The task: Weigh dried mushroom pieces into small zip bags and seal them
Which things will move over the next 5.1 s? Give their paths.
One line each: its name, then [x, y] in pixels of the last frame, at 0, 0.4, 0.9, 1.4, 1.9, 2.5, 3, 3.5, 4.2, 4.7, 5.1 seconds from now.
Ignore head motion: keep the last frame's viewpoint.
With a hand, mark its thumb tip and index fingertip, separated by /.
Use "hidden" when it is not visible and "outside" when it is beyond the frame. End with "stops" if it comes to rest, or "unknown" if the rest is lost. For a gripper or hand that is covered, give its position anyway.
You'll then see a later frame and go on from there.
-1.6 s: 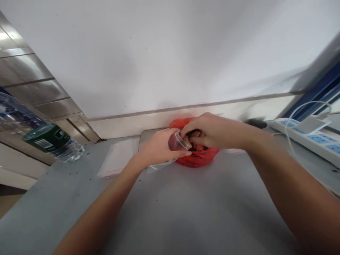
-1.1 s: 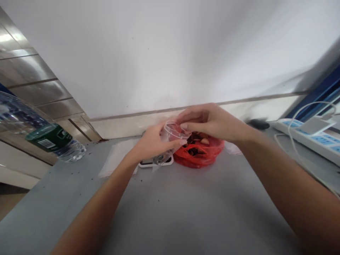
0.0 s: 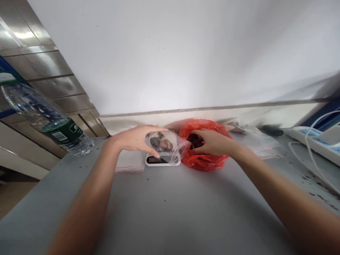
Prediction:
small clear zip bag: [167, 145] [167, 145] [174, 149] [180, 140] [182, 141] [157, 124] [162, 145] [160, 142] [163, 144] [172, 139] [167, 137]
handful of dried mushroom pieces: [161, 143] [162, 142] [169, 148] hidden hidden [161, 130] hidden hidden hidden [172, 140] [165, 138]
tan dried mushroom strip: hidden hidden hidden hidden hidden hidden hidden hidden [199, 135] [182, 136] [192, 130]
left hand: [162, 157]/[170, 131] [164, 147]/[170, 132] [171, 167]/[188, 138] [191, 156]/[188, 128] [198, 154]/[197, 122] [161, 109]/[158, 102] [156, 157]/[177, 136] [164, 143]/[167, 126] [158, 149]/[154, 146] [168, 132]/[164, 142] [163, 128]/[160, 138]
right hand: [194, 150]/[189, 143] [201, 146]/[195, 141] [205, 143]/[197, 143] [207, 139]/[205, 142] [196, 140]/[189, 140] [203, 140]/[200, 143] [205, 141]/[198, 137] [204, 142]/[198, 141] [203, 138]/[199, 135] [184, 138]/[184, 137] [198, 132]/[197, 130]

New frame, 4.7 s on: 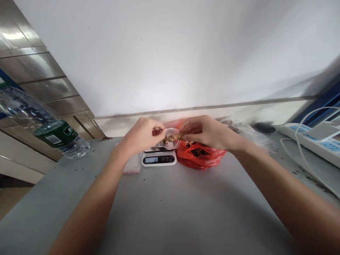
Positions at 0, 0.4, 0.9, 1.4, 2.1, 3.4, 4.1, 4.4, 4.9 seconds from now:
small clear zip bag: [167, 139] [162, 137] [162, 134] [165, 140] [161, 140] [156, 141] [156, 135] [160, 144] [177, 139]
handful of dried mushroom pieces: [167, 140] [160, 138] [160, 135] [162, 139] [159, 138] [155, 138] [153, 139] [161, 153] [178, 150]
tan dried mushroom strip: [176, 136] [186, 130] hidden hidden hidden hidden hidden hidden hidden
left hand: [162, 132]/[159, 143] [158, 129]/[155, 138] [153, 122]/[151, 134] [165, 130]/[166, 137] [161, 131]/[162, 133] [155, 138]/[151, 136] [149, 122]/[151, 123] [155, 122]/[155, 121] [159, 123]/[156, 125]
right hand: [177, 138]/[179, 137] [192, 132]/[191, 129] [197, 140]/[199, 146] [195, 138]/[196, 143] [179, 124]/[181, 129] [190, 140]/[185, 141] [181, 139]/[167, 127] [173, 129]/[179, 135] [184, 120]/[192, 124]

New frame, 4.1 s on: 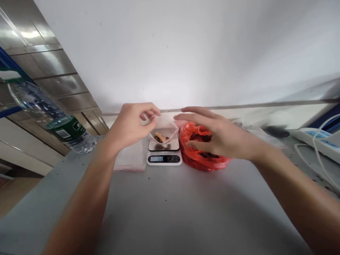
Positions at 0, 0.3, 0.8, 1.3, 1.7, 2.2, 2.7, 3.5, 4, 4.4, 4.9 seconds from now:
small clear zip bag: [164, 133] [169, 143] [187, 138] [182, 141] [189, 145] [192, 147] [183, 147] [188, 149] [186, 143] [186, 142] [191, 143]
handful of dried mushroom pieces: [161, 137] [169, 152] [188, 150] [178, 150] [186, 156] [190, 159] [177, 160] [184, 160] [181, 153] [183, 152] [179, 151]
left hand: [157, 120]/[159, 121] [165, 120]/[164, 119] [169, 121]/[165, 123] [176, 121]/[175, 126] [180, 125]/[183, 129] [186, 128]/[190, 133] [179, 123]/[181, 129] [180, 129]/[175, 142] [171, 124]/[164, 137] [171, 123]/[166, 136] [183, 124]/[185, 133]
right hand: [190, 139]/[175, 126] [183, 128]/[189, 134] [196, 119]/[204, 123] [190, 129]/[190, 123] [194, 129]/[196, 139] [188, 135]/[195, 141] [188, 133]/[192, 138] [183, 137]/[190, 143] [204, 132]/[206, 137] [210, 130]/[214, 135] [209, 147]/[207, 147]

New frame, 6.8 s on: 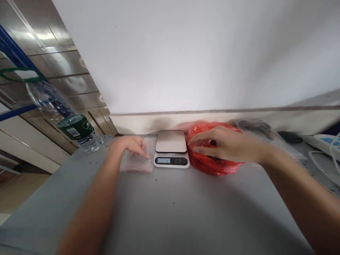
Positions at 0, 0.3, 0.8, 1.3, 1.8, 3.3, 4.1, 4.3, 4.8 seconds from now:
small clear zip bag: [137, 159] [137, 159] [171, 134] [174, 153] [162, 147] [193, 133] [194, 140] [195, 140] [197, 127]
left hand: [149, 158]/[140, 150] [149, 160]/[140, 150] [173, 124]/[161, 116] [183, 147]/[176, 148] [172, 158]/[168, 158] [195, 137]/[187, 151] [197, 135]/[192, 150] [196, 136]/[191, 148] [190, 134]/[187, 143]
right hand: [193, 149]/[191, 156] [198, 149]/[195, 153] [188, 145]/[196, 154] [201, 138]/[202, 145] [212, 150]/[212, 146] [198, 137]/[213, 130] [201, 142]/[204, 131] [199, 140]/[204, 131] [211, 136]/[205, 139]

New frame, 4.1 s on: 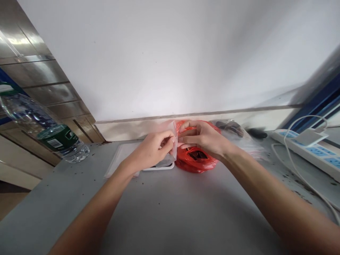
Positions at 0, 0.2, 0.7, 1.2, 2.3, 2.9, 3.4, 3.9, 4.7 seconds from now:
small clear zip bag: [167, 143] [168, 143] [172, 131] [175, 136] [171, 139] [172, 143] [174, 145] [173, 146] [170, 150]
left hand: [174, 138]/[170, 152] [173, 139]/[169, 151] [168, 138]/[166, 146] [185, 157]/[181, 121] [177, 148]/[176, 124] [179, 152]/[177, 129] [181, 154]/[178, 133] [183, 154]/[180, 136] [184, 156]/[184, 134]
right hand: [176, 145]/[179, 135] [174, 143]/[179, 134] [187, 138]/[182, 142] [182, 150]/[168, 131] [196, 150]/[204, 149] unknown

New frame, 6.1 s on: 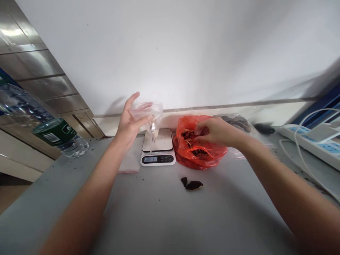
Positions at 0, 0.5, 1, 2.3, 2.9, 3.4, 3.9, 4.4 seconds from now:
small clear zip bag: [150, 120] [160, 141] [160, 141] [158, 143] [156, 139] [159, 144] stops
dried mushroom slice: hidden hidden hidden [185, 134] [162, 138] [159, 149] [158, 150] [159, 153]
left hand: [152, 117]/[144, 93] [155, 154]/[169, 131] [151, 148]/[165, 128] [158, 135]/[162, 129] [157, 135]/[157, 130] [159, 149]/[163, 142] [159, 132]/[156, 133] [162, 149]/[157, 138]
right hand: [197, 140]/[201, 142] [195, 168]/[196, 168] [197, 180]/[187, 184] [190, 134]/[187, 136] [167, 140]/[169, 140] [187, 137]/[191, 141] [201, 146]/[203, 149] [197, 138]/[190, 140]

